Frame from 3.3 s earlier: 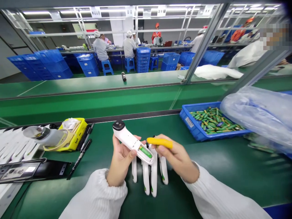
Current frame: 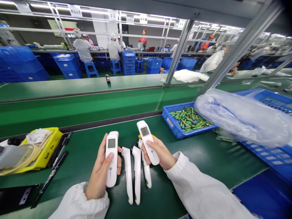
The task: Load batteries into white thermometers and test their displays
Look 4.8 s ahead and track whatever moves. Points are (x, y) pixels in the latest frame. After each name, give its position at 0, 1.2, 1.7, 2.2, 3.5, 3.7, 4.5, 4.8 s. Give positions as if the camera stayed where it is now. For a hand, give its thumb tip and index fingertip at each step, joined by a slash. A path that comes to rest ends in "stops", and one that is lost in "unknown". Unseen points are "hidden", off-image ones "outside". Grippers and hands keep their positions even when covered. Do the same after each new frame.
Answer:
white thermometer: (148, 142) (154, 141) hidden hidden (134, 156) (135, 154) (125, 157) (123, 157)
white thermometer: (112, 158) (107, 159) (103, 157) (106, 157) (116, 158) (118, 159) (108, 159) (106, 160)
yellow pry tool: (152, 137) (146, 135) hidden hidden (141, 149) (142, 148) (137, 163) (134, 163)
left hand: (115, 150)/(106, 134) (110, 148)/(105, 135) (107, 147)/(100, 134) (111, 148)/(103, 133) (119, 160)/(107, 141) (118, 161)/(109, 141) (121, 160)/(100, 140) (120, 160)/(99, 141)
right hand: (146, 140)/(145, 142) (151, 133)/(150, 138) unknown

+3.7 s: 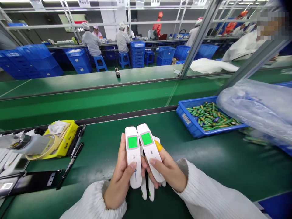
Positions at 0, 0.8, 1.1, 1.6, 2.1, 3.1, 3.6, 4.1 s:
white thermometer: (150, 153) (136, 157) (134, 158) (140, 158) (142, 157) (141, 158) (141, 158) (136, 157)
white thermometer: (133, 156) (122, 157) (121, 158) (126, 158) (127, 157) (126, 158) (124, 157) (124, 156)
yellow pry tool: (158, 146) (152, 161) (150, 162) hidden hidden (140, 169) (153, 154) (152, 154)
left hand: (133, 158)/(122, 137) (137, 158)/(113, 135) (135, 158)/(112, 136) (140, 162)/(117, 137) (140, 161)/(119, 137) (125, 155)/(115, 135) (124, 154)/(112, 135) (129, 159)/(117, 135)
right hand: (149, 158)/(144, 147) (138, 170)/(148, 177) (137, 173)/(140, 176) (134, 181)/(140, 184) (131, 184)/(133, 180) (139, 171)/(141, 177) (146, 163)/(138, 158) (144, 163)/(133, 152)

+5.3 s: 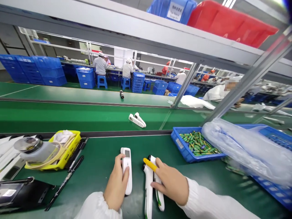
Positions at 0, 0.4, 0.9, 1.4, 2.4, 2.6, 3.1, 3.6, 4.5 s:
white thermometer: (127, 170) (130, 167) (133, 170) (136, 170) (141, 171) (141, 171) (142, 172) (142, 172) (136, 170)
white thermometer: (158, 186) (162, 159) (162, 164) (161, 165) (154, 170) (154, 170) (155, 171) (155, 169) (146, 172)
yellow pry tool: (151, 164) (164, 150) (152, 156) (164, 158) (159, 166) (159, 167) (160, 167) (159, 165) (155, 180)
left hand: (127, 164)/(126, 157) (131, 160)/(124, 149) (134, 164)/(125, 148) (136, 163)/(126, 149) (142, 174)/(129, 153) (142, 174)/(129, 152) (141, 175)/(130, 152) (140, 173)/(129, 152) (145, 175)/(121, 152)
right hand: (154, 183)/(155, 175) (161, 158)/(158, 152) (159, 158)/(156, 168) (157, 159)/(156, 168) (154, 173)/(145, 165) (153, 173)/(144, 167) (153, 173)/(145, 168) (153, 172)/(146, 169) (145, 188)/(150, 197)

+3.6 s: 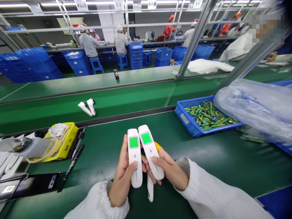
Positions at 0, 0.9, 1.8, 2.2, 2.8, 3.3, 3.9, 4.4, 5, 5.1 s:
white thermometer: (135, 158) (123, 159) (130, 160) (133, 161) (137, 162) (133, 160) (129, 158) (133, 143) (143, 99) (143, 99)
white thermometer: (150, 187) (150, 187) (150, 187) (150, 187) (150, 187) (150, 187) (150, 187) (150, 187) (134, 163) (132, 163)
white thermometer: (151, 152) (137, 159) (145, 158) (147, 159) (152, 157) (144, 159) (144, 164) (145, 156) (149, 95) (148, 95)
yellow pry tool: (157, 147) (153, 162) hidden hidden hidden (142, 164) (142, 163) (157, 149) (153, 99) (153, 99)
left hand: (135, 157)/(123, 137) (139, 160)/(114, 138) (146, 161)/(119, 138) (134, 157)/(120, 137) (135, 159)/(124, 138) unknown
right hand: (150, 155)/(143, 151) (141, 172)/(150, 177) (138, 180)/(137, 181) (140, 181)/(139, 180) (141, 183)/(134, 174) (145, 168)/(137, 162) (148, 166)/(137, 150) (150, 155)/(140, 146) (151, 104)/(152, 101) (151, 103)/(152, 100)

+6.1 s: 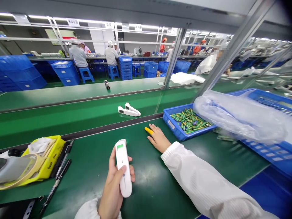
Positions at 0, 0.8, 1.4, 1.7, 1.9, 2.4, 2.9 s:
yellow pry tool: (149, 131) (150, 131) (148, 140) (139, 172) stops
left hand: (125, 160)/(116, 146) (126, 167)/(115, 148) (123, 166)/(111, 148) (125, 167)/(115, 149) stops
right hand: (148, 136)/(147, 131) (148, 136)/(147, 130) (144, 144)/(143, 143) (128, 186)/(131, 191) (130, 184)/(133, 189) (129, 186)/(127, 187) (128, 184)/(126, 186)

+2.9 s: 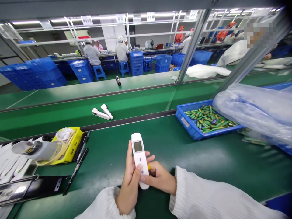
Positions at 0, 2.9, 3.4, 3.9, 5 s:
left hand: (137, 160)/(130, 143) (248, 199)/(240, 188) unknown

